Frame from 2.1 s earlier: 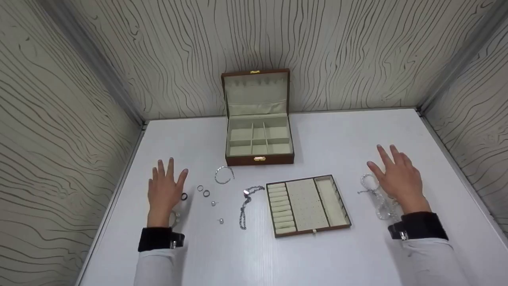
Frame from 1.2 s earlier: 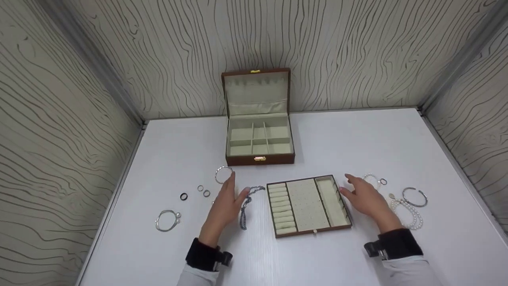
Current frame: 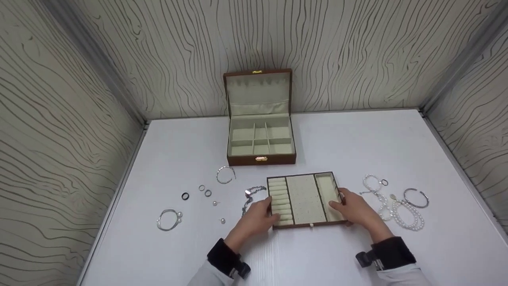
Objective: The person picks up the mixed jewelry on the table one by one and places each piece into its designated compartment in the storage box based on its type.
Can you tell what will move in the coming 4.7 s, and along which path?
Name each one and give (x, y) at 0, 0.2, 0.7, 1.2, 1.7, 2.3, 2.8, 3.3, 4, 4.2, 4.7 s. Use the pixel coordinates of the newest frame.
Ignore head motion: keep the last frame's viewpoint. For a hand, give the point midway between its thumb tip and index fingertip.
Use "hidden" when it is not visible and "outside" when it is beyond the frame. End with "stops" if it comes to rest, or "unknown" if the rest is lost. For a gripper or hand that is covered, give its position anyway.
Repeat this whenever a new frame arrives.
brown jewelry tray with cream lining: (306, 200) (305, 195) (302, 188) stops
thin metal ring: (384, 183) (384, 183) (384, 183) (384, 183) (384, 183) (384, 183) (383, 181) (384, 181) (368, 175) (350, 176) (310, 181)
left hand: (282, 212) (281, 208) (274, 200) stops
right hand: (340, 203) (339, 200) (336, 194) (335, 193) (343, 192) (397, 188) (390, 188) (391, 190) (373, 182) (358, 182) (318, 186)

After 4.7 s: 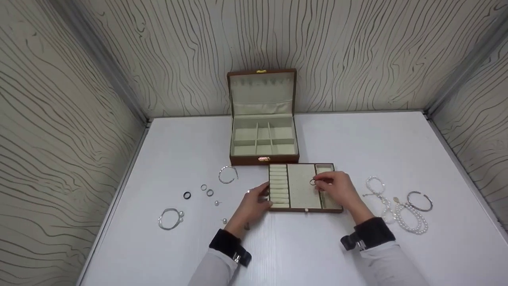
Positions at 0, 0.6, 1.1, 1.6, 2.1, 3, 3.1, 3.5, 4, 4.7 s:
thin metal ring: (313, 183) (280, 190) stops
right hand: (321, 188) (286, 196) (285, 198) (284, 199) (284, 200) (284, 202) (285, 201) (295, 195) (327, 187) (342, 187)

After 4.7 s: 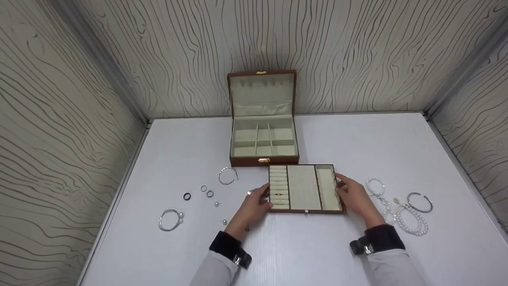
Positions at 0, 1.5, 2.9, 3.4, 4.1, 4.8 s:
pearl stud earring: (217, 204) (216, 204) (234, 193) (274, 182) (290, 181) (292, 183)
left hand: (277, 199) (223, 207) (243, 200) (280, 190) (297, 186) (299, 189)

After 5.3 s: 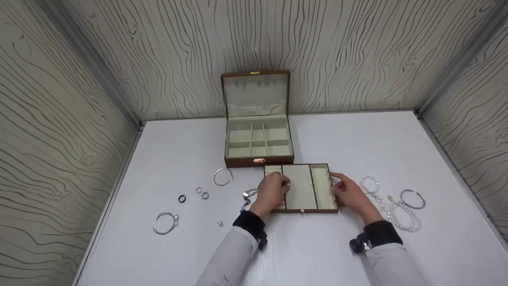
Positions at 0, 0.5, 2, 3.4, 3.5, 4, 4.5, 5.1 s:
pearl stud earring: (220, 224) (220, 224) (220, 224) (221, 222) (221, 221) (245, 203) (279, 192) (289, 182)
left hand: (295, 191) (294, 193) (226, 225) (230, 229) (230, 228) (252, 211) (286, 198) (296, 186)

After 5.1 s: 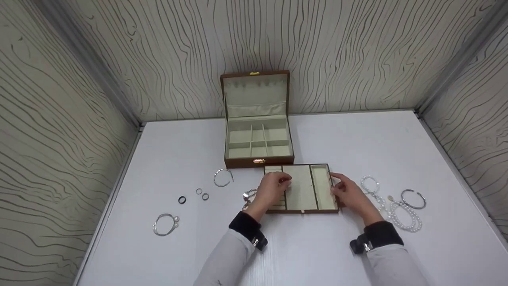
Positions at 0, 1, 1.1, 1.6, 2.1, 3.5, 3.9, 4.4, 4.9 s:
left hand: (296, 187) (298, 187) (298, 187) (298, 187) (299, 187) (295, 190) (261, 186) (207, 192) (185, 204)

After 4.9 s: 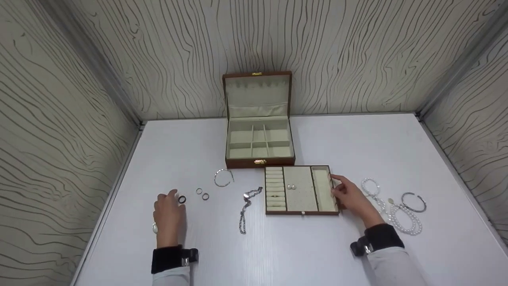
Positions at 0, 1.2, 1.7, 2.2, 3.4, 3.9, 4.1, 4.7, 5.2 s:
black ring: (182, 199) (183, 201) (186, 196) (220, 194) (269, 202) (274, 204) stops
left hand: (185, 204) (190, 208) (194, 202) (228, 202) (274, 208) (280, 211) stops

